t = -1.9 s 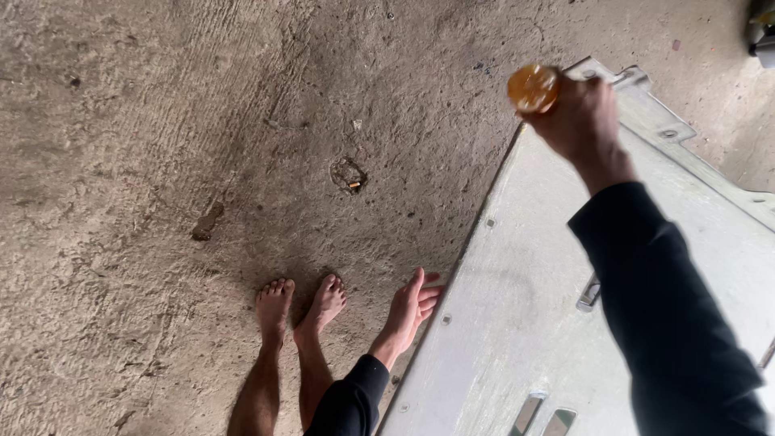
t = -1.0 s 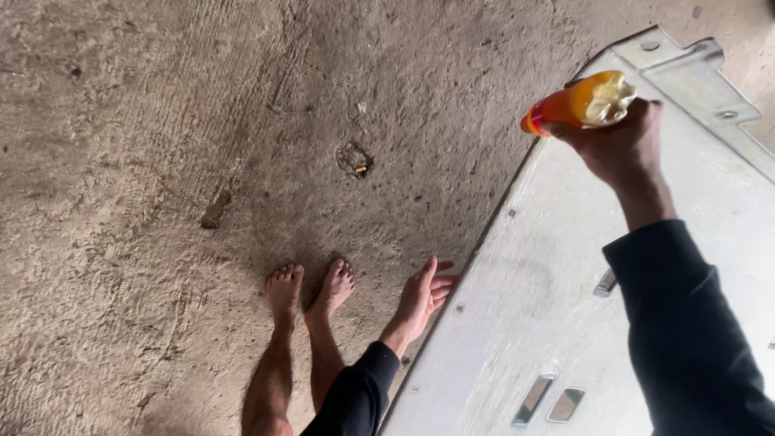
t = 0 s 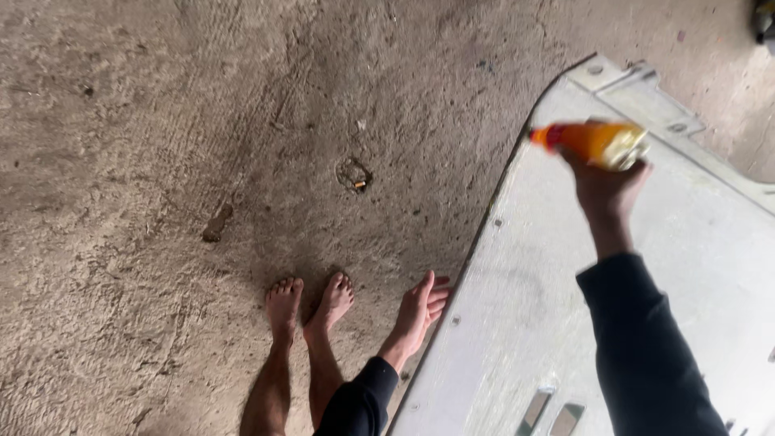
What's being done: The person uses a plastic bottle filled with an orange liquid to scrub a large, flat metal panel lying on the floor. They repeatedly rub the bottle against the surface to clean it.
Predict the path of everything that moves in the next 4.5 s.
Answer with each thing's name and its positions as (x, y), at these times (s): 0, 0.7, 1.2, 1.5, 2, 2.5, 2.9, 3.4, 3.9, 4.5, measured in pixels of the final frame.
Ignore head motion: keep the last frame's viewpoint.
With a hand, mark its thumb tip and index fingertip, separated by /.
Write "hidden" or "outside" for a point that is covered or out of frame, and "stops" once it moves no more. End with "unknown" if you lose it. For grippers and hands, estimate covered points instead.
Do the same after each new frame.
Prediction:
plastic Coca-Cola bottle of orange liquid: (591, 143) (560, 125) (556, 121) (568, 163) (472, 283) (434, 263) (429, 301) (494, 433) outside (424, 390)
left hand: (428, 274)/(448, 279) (430, 274)/(447, 278) (434, 279)/(451, 284) (426, 277)/(443, 281) (420, 276)/(438, 277) (396, 322)/(418, 327) (390, 326)/(413, 330) (372, 299)/(375, 304) (402, 281)/(395, 296) (435, 272)/(445, 296)
right hand: (549, 159)/(572, 144) (539, 127)/(556, 98) (546, 121)/(554, 96) (534, 176)/(557, 157) (466, 274)/(470, 243) (426, 292)/(426, 266) (422, 310)/(436, 283) outside/(494, 414) outside (422, 379)/(442, 392)

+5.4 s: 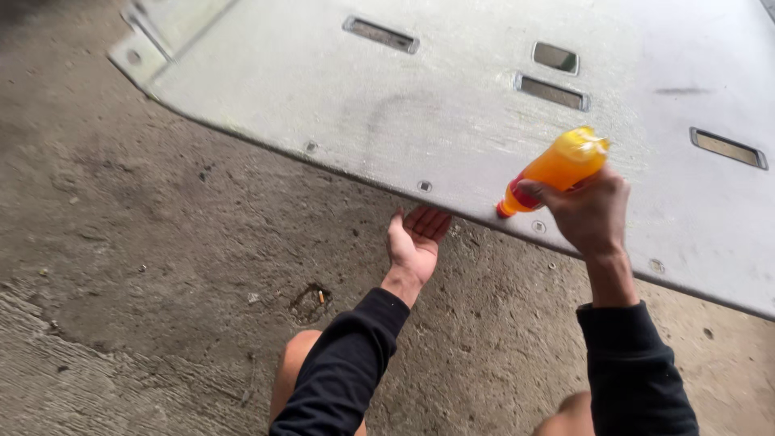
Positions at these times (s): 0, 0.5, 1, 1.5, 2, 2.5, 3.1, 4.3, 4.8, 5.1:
plastic Coca-Cola bottle of orange liquid: (556, 171) (508, 158) (449, 140) (367, 121) (352, 122) (384, 155) (426, 269) (476, 253) (479, 272) (480, 268)
left hand: (398, 210)/(430, 200) (404, 215)/(433, 207) (405, 216)/(435, 208) (408, 218)/(434, 206) (413, 214)/(439, 201) (418, 216)/(444, 202) (409, 205)/(437, 194) stops
right hand: (518, 178)/(529, 165) (472, 168)/(476, 158) (419, 159)/(423, 144) (348, 143)/(350, 117) (339, 151)/(339, 123) (375, 189)/(379, 155) (403, 260)/(412, 234) (438, 243)/(473, 222) (475, 274)/(505, 260) (472, 274)/(507, 260)

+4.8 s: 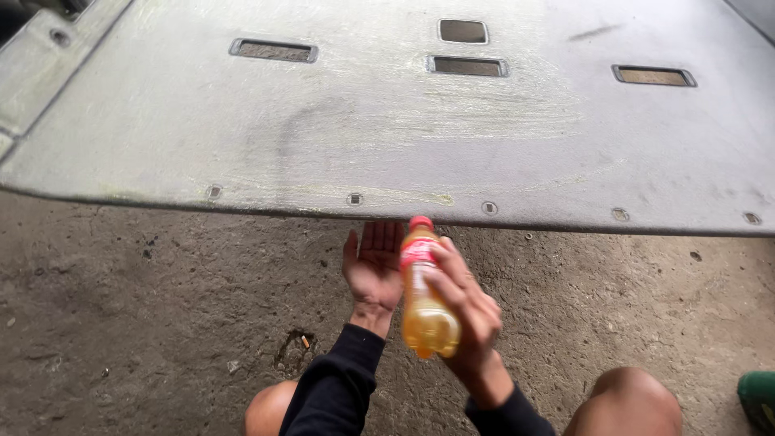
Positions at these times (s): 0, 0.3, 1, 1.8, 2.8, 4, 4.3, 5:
plastic Coca-Cola bottle of orange liquid: (427, 289) (425, 287) (491, 281) (502, 286) (647, 285) (623, 217) (622, 204) (563, 200)
left hand: (352, 227)/(370, 219) (349, 228)/(369, 217) (350, 228)/(370, 216) (348, 225)/(360, 218) (341, 228)/(357, 219) (399, 272)/(421, 272) (449, 310)/(433, 310) (448, 276)/(439, 240)
right hand: (426, 290)/(448, 271) (421, 294)/(448, 272) (454, 284)/(493, 267) (507, 284)/(549, 269) (573, 267)/(618, 262) (561, 217)/(575, 207) (564, 210)/(576, 200) (539, 208)/(553, 196)

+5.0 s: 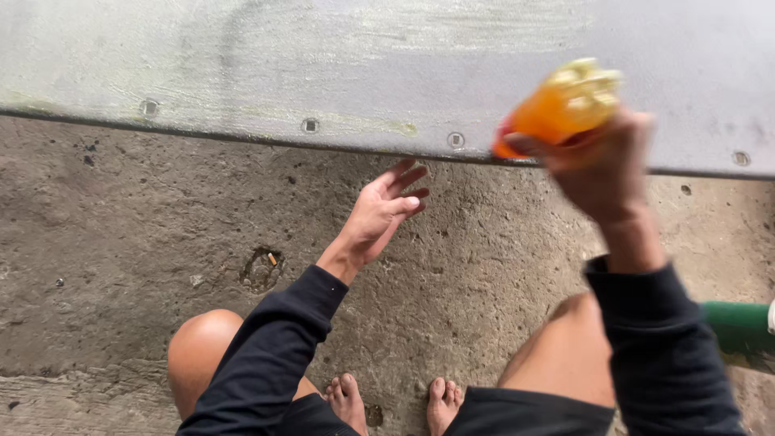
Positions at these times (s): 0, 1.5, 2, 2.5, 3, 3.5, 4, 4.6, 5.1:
plastic Coca-Cola bottle of orange liquid: (559, 111) (566, 120) (538, 87) (648, 69) (478, 87) (389, 97) (306, 114) (438, 86) (688, 113)
left hand: (415, 202)/(410, 161) (413, 121)/(451, 87) (375, 282)/(376, 275) (374, 283)/(369, 275) (373, 273)/(376, 269) (378, 278)/(380, 267) (385, 278)/(386, 272) (384, 278)/(391, 270) (367, 275)/(369, 262)
right hand: (528, 121)/(547, 106) (541, 133)/(575, 102) (510, 104)/(533, 79) (565, 71)/(582, 63) (432, 100)/(446, 92) (361, 128)/(372, 97) (297, 142)/(305, 99) (390, 114)/(404, 96) (606, 108)/(622, 98)

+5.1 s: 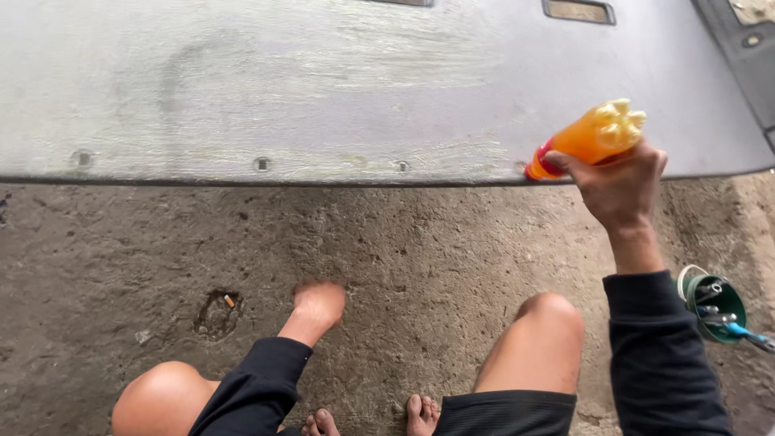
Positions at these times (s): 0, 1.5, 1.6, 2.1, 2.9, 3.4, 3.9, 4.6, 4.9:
plastic Coca-Cola bottle of orange liquid: (587, 139) (724, 150) (692, 146) (635, 189) (664, 116) outside outside outside outside
left hand: (333, 304)/(333, 291) (356, 304)/(353, 284) (352, 304)/(349, 286) (357, 306)/(355, 283) (385, 328)/(375, 321) (609, 309)/(585, 330) outside outside outside
right hand: (526, 138)/(537, 129) (666, 138)/(687, 132) (651, 138)/(665, 132) (623, 177)/(648, 160) (727, 103)/(660, 105) outside outside outside outside

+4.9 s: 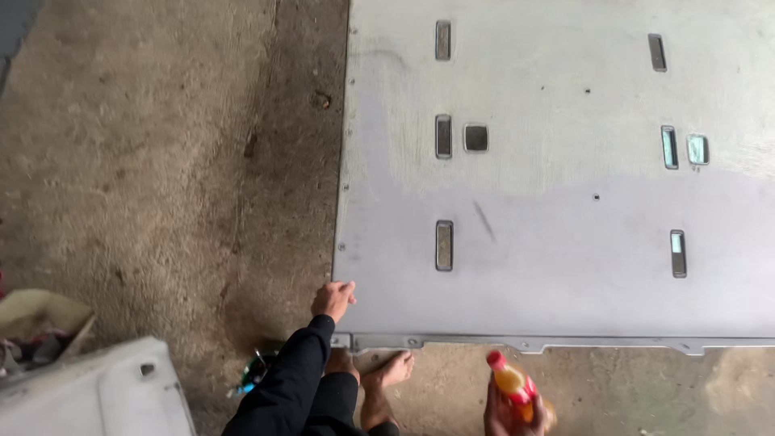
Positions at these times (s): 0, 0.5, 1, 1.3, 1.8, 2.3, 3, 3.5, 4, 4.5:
plastic Coca-Cola bottle of orange liquid: (518, 391) (473, 264) (399, 185) (387, 136) (379, 153) (396, 152) (389, 82) (371, 104) (372, 127) (371, 126)
left hand: (352, 285)/(348, 301) (315, 283)/(318, 294) (338, 281)/(336, 289) (339, 288)/(336, 293) (347, 300)/(343, 306) (349, 303)/(346, 309) (352, 309)/(349, 313) (355, 313)/(352, 319) (359, 311)/(352, 316) (357, 310)/(353, 310)
right hand: (546, 386)/(526, 363) (481, 257)/(476, 252) (387, 188)/(397, 176) (378, 140)/(386, 128) (385, 127)/(373, 138) (395, 128)/(387, 138) (385, 106)/(400, 101) (376, 103)/(369, 112) (367, 132)/(371, 131) (360, 122)/(370, 118)

